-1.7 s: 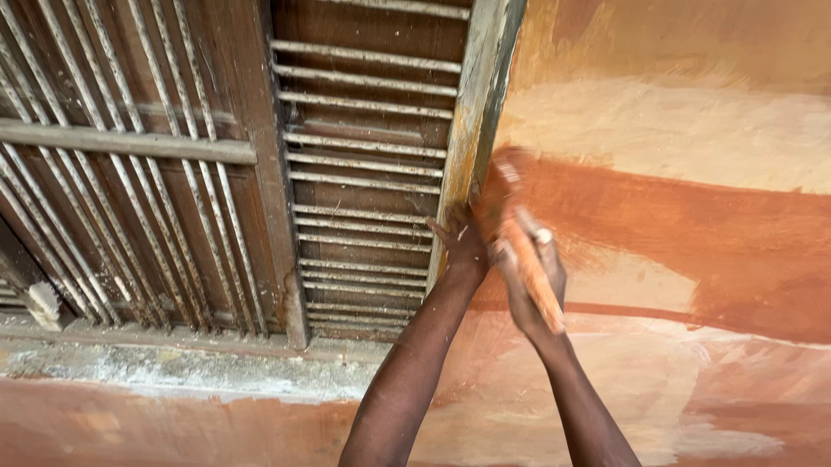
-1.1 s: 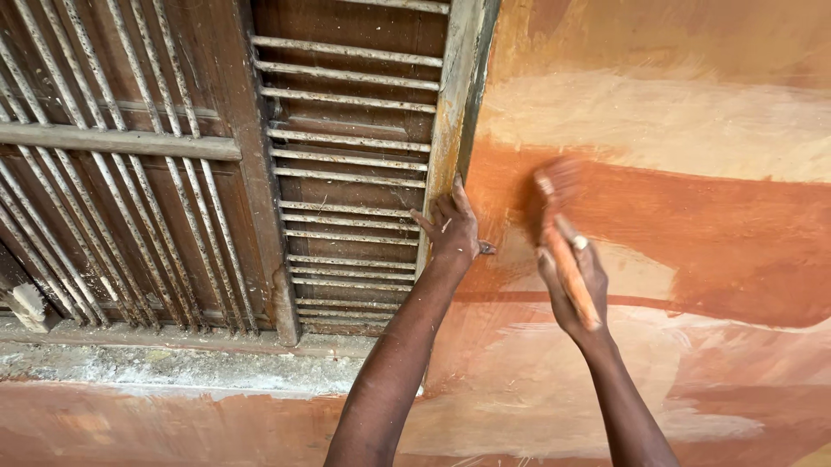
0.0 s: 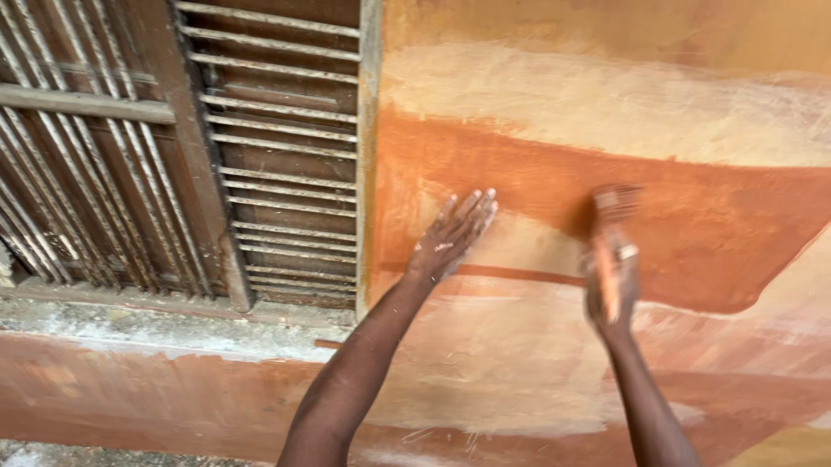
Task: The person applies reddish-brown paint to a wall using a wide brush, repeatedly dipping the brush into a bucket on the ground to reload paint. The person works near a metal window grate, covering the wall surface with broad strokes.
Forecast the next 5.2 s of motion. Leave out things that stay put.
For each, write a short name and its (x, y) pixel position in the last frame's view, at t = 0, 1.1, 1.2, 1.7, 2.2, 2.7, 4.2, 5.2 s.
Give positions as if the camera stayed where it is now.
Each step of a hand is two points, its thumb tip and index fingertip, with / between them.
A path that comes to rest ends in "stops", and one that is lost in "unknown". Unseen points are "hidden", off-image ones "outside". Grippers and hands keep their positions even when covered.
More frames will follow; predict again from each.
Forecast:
wide paintbrush with orange handle: (608, 246) (813, 229) (718, 272) (777, 230) (626, 284) (570, 334) (570, 311) (610, 310)
left hand: (462, 229)/(496, 203) (566, 249)/(624, 160) (568, 246)/(626, 158) (566, 244)/(619, 150) (533, 235)/(551, 206) (451, 230)/(474, 207) (422, 285)/(441, 210) (419, 284)/(444, 210)
right hand: (595, 258)/(605, 232) (762, 258)/(789, 236) (691, 304)/(707, 273) (743, 263)/(751, 232) (636, 310)/(631, 277) (584, 352)/(549, 333) (540, 311)/(547, 302) (596, 314)/(604, 309)

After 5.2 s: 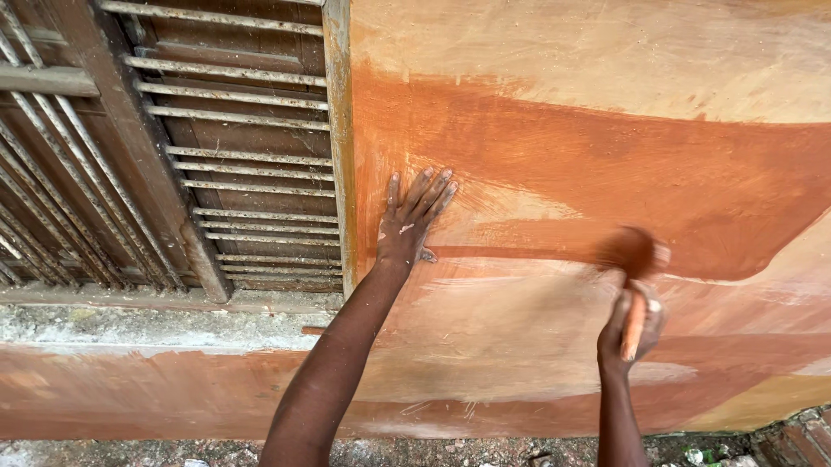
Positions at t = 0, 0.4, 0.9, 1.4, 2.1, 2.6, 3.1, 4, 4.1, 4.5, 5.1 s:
wide paintbrush with orange handle: (635, 285) (477, 301) (526, 289) (645, 272) (581, 257) (653, 235) (604, 245) (442, 245) (420, 213) (398, 258) (395, 186)
left hand: (427, 266)/(453, 186) (427, 265)/(452, 183) (427, 265)/(455, 183) (430, 264)/(453, 182) (437, 252)/(458, 194) (428, 259)/(446, 199) (422, 278)/(427, 222) (449, 272)/(443, 236) (381, 201)/(418, 194) (383, 293)/(403, 276) (387, 225)/(410, 196)
right hand: (621, 290)/(628, 284) (486, 317)/(489, 301) (521, 301)/(531, 289) (623, 279)/(632, 272) (572, 276)/(575, 267) (632, 254)/(640, 243) (601, 263)/(604, 248) (471, 299)/(495, 253) (470, 292)/(491, 248) (465, 195)/(485, 152) (457, 190)/(484, 153)

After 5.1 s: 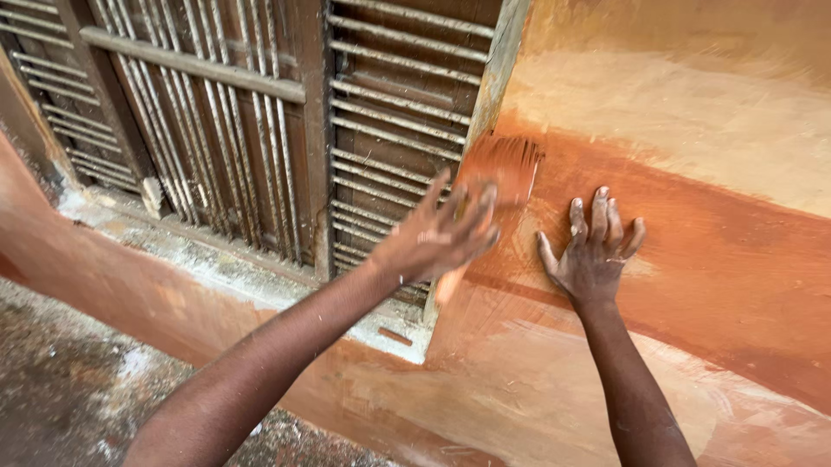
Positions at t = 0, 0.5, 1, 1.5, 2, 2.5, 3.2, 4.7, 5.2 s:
wide paintbrush with orange handle: (483, 208) (480, 252) (472, 298) (497, 230) (447, 322) (344, 436) outside outside outside
left hand: (466, 241)/(493, 220) (469, 261)/(513, 240) (454, 325)/(477, 315) (480, 252)/(504, 235) (434, 345)/(448, 324) (346, 437)/(346, 429) outside outside outside
right hand: (543, 232)/(579, 201) (550, 235)/(588, 199) (548, 282)/(578, 246) (549, 282)/(575, 240) (548, 280)/(580, 234) (351, 463)/(375, 418) outside outside outside

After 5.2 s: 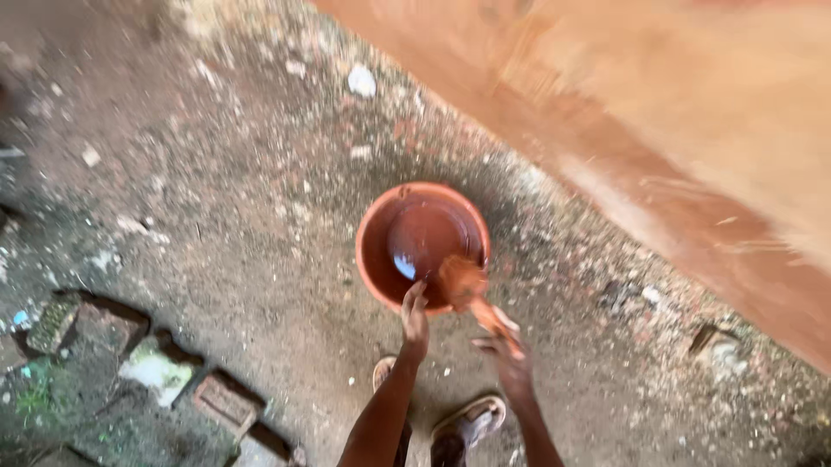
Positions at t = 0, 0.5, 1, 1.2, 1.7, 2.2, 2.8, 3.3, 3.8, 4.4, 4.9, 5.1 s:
wide paintbrush with orange handle: (475, 301) (506, 346) (810, 223) outside outside hidden hidden hidden hidden hidden hidden hidden
left hand: (421, 289)/(423, 276) (416, 276)/(419, 262) (608, 85)/(619, 74) outside unknown
right hand: (497, 337)/(496, 314) (521, 281)/(508, 264) outside/(809, 214) outside unknown

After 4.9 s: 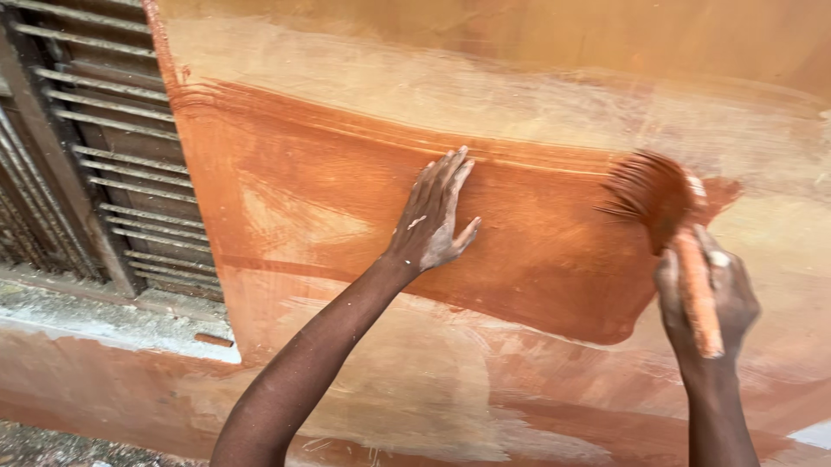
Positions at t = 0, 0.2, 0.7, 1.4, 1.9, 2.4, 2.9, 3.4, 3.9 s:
wide paintbrush with orange handle: (680, 239) (733, 257) (562, 259) (645, 252) (765, 240) (630, 250) (499, 244) (595, 262) (483, 229)
left hand: (478, 221)/(467, 159) (486, 238)/(473, 143) (480, 239)/(478, 115) (478, 232)/(478, 107) (450, 168)/(441, 165) (431, 176)/(459, 141) (365, 159)/(373, 114) (302, 162)/(299, 112) (299, 144)/(311, 124)
right hand: (666, 254)/(692, 239) (711, 269)/(742, 259) (552, 271)/(572, 250) (634, 259)/(650, 237) (747, 246)/(764, 240) (661, 270)/(647, 241) (520, 254)/(535, 241) (530, 266)/(555, 251) (473, 247)/(488, 231)

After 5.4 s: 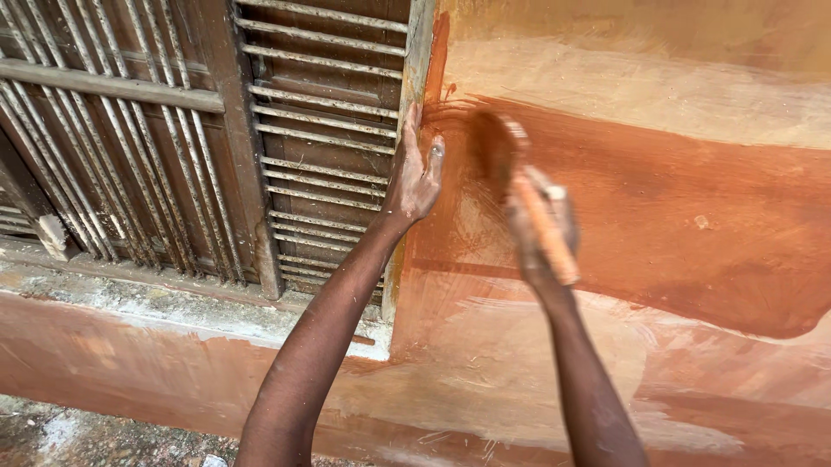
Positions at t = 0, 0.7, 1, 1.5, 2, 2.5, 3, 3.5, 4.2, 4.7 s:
wide paintbrush with orange handle: (522, 187) (504, 172) (463, 155) (492, 158) (467, 138) (590, 221) (643, 121) (633, 128) (620, 167) (580, 173)
left hand: (438, 139)/(407, 102) (508, 258)/(504, 173) (456, 197)/(455, 157) (492, 205)/(506, 171) (456, 168)/(469, 146) (594, 239)/(601, 212) (676, 158)/(631, 99) (627, 158)/(637, 134) (594, 193)/(611, 184) (581, 211)/(600, 202)
right hand: (520, 204)/(531, 182) (485, 194)/(507, 163) (460, 206)/(482, 167) (559, 177)/(581, 152) (636, 181)/(652, 160) (685, 171)/(698, 146) (703, 167)/(712, 136) (697, 161)/(710, 100) (690, 164)/(710, 105) (659, 169)/(687, 110)

